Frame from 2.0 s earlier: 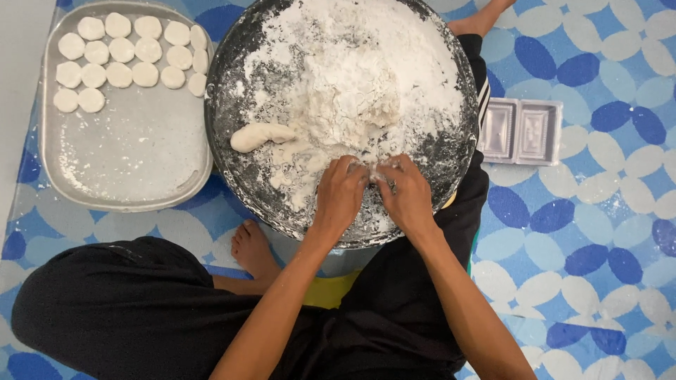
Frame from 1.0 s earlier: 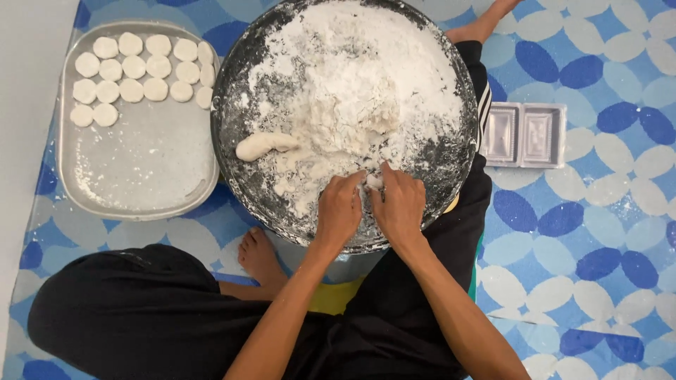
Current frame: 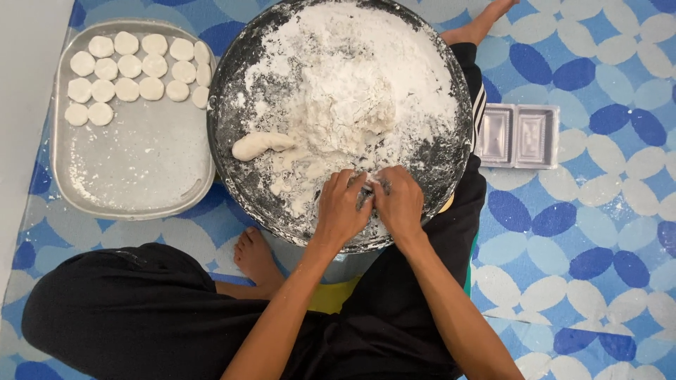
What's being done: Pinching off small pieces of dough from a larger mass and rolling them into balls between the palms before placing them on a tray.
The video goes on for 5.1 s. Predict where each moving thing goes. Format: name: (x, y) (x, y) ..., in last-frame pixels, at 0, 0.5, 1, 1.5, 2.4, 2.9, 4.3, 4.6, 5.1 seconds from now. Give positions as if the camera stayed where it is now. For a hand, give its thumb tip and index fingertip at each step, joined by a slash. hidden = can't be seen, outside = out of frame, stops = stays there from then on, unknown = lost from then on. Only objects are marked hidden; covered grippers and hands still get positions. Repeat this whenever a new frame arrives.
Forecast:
small white dough piece: (371, 178) (372, 179) (374, 179) (371, 169) (367, 171) (381, 204) (368, 202) (361, 200) (360, 199)
left hand: (366, 196)/(366, 177) (360, 191)/(366, 175) (370, 175)/(364, 174) (366, 180)/(361, 171) (369, 180)/(360, 166) (392, 213)/(386, 201) (367, 199)/(372, 202) (363, 203)/(365, 194) (358, 199)/(365, 182)
right hand: (376, 182)/(380, 173) (382, 198)/(368, 187) (374, 194)/(378, 171) (381, 178)/(381, 168) (369, 190)/(378, 177) (358, 204)/(363, 166) (335, 199)/(354, 140) (329, 198)/(340, 154) (327, 200)/(348, 133)

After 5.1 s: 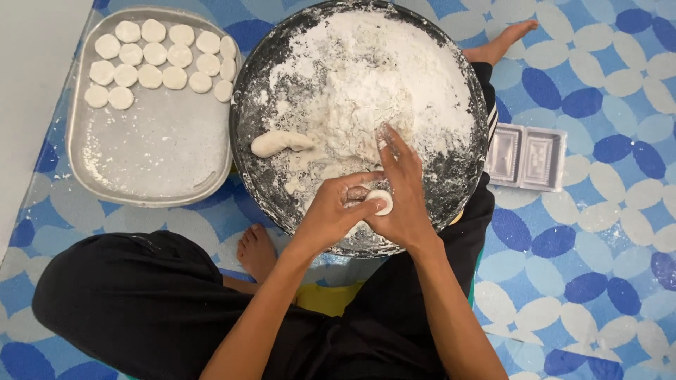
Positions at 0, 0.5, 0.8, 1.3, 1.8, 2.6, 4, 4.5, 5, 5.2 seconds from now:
small white dough piece: (379, 202) (377, 201) (376, 193) (377, 200) (372, 193) (379, 200) (374, 200) (369, 194) (369, 179) (377, 176)
left hand: (379, 201)/(385, 186) (374, 194)/(376, 182) (372, 193)/(377, 182) (370, 207)/(376, 187) (366, 187)/(369, 177) (371, 203)/(378, 193) (369, 198)/(377, 187) (380, 206)/(379, 188) (358, 168)/(362, 157) (357, 176)/(362, 168)
right hand: (344, 201)/(374, 137) (342, 192)/(358, 164) (340, 197)/(360, 148) (344, 202)/(360, 148) (344, 204)/(354, 154) (345, 204)/(352, 156) (346, 202)/(357, 152) (345, 199)/(363, 142) (359, 187)/(370, 164) (369, 189)/(381, 165)

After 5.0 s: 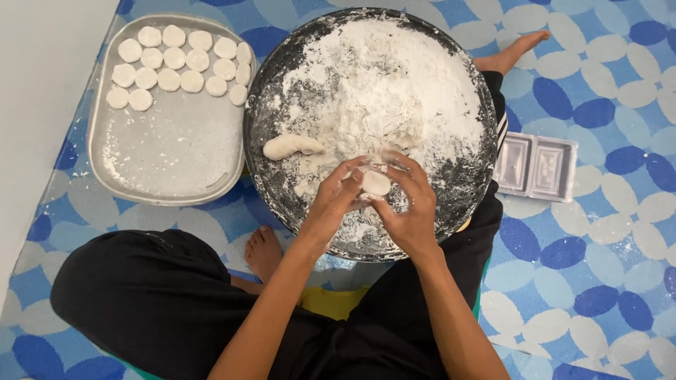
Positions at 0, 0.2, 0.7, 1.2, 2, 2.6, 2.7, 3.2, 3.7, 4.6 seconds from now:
small white dough piece: (376, 184) (384, 181) (370, 183) (357, 180) (362, 190) (362, 189) (364, 191) (363, 193) (363, 191) (333, 209)
left hand: (365, 172)/(370, 162) (365, 181)/(370, 173) (365, 180)/(371, 176) (356, 173)/(363, 172) (351, 177)/(368, 180) (356, 175)/(375, 181) (355, 175)/(377, 183) (356, 176)/(383, 190) (349, 176)/(372, 176) (284, 159)/(351, 126)
right hand: (367, 191)/(378, 169) (376, 193)/(388, 170) (376, 195)/(373, 175) (363, 202)/(368, 173) (371, 194)/(368, 188) (372, 195)/(376, 168) (375, 193)/(380, 163) (373, 184)/(373, 156) (373, 182)/(372, 166) (348, 270)/(375, 212)

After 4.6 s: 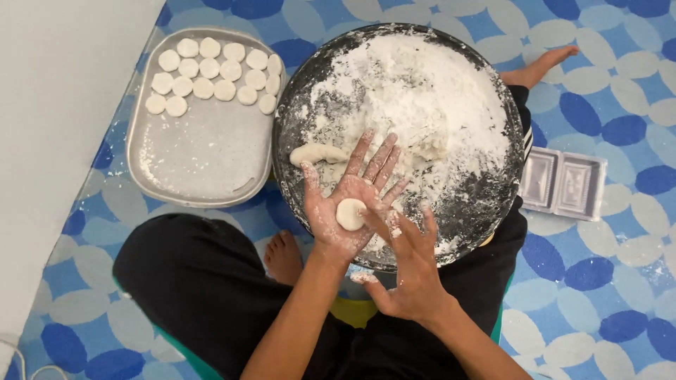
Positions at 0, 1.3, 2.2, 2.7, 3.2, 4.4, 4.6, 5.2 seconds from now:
small white dough piece: (351, 214) (370, 208) (374, 215) (372, 215) (374, 217) (382, 221) (389, 223) (377, 218)
left hand: (306, 164)/(372, 134) (324, 151)/(393, 123) (326, 156)/(402, 134) (322, 153)/(398, 134) (328, 153)/(403, 140) (334, 163)/(400, 148) (343, 167)/(401, 150) (323, 168)/(385, 141)
right hand: (364, 274)/(393, 218) (373, 240)/(381, 209) (368, 261)/(367, 235) (379, 264)/(369, 242) (391, 267)/(380, 240) (375, 235)/(380, 225) (380, 222)/(396, 197) (365, 229)/(387, 198)

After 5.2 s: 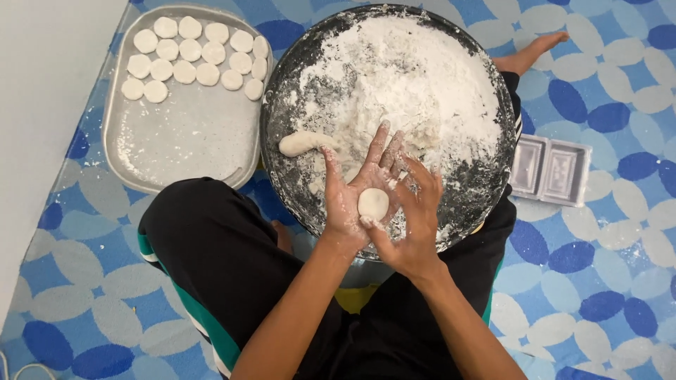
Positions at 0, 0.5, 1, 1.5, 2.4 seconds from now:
small white dough piece: (373, 205) (374, 211) (378, 218) stops
left hand: (316, 154)/(381, 125) (332, 152)/(389, 131) (338, 164)/(395, 165) (339, 148)/(409, 168) (343, 170)/(388, 128)
right hand: (361, 216)/(383, 184) (361, 213)/(369, 203) (365, 227)/(373, 208) (369, 232)/(371, 217) (386, 205)/(399, 157)

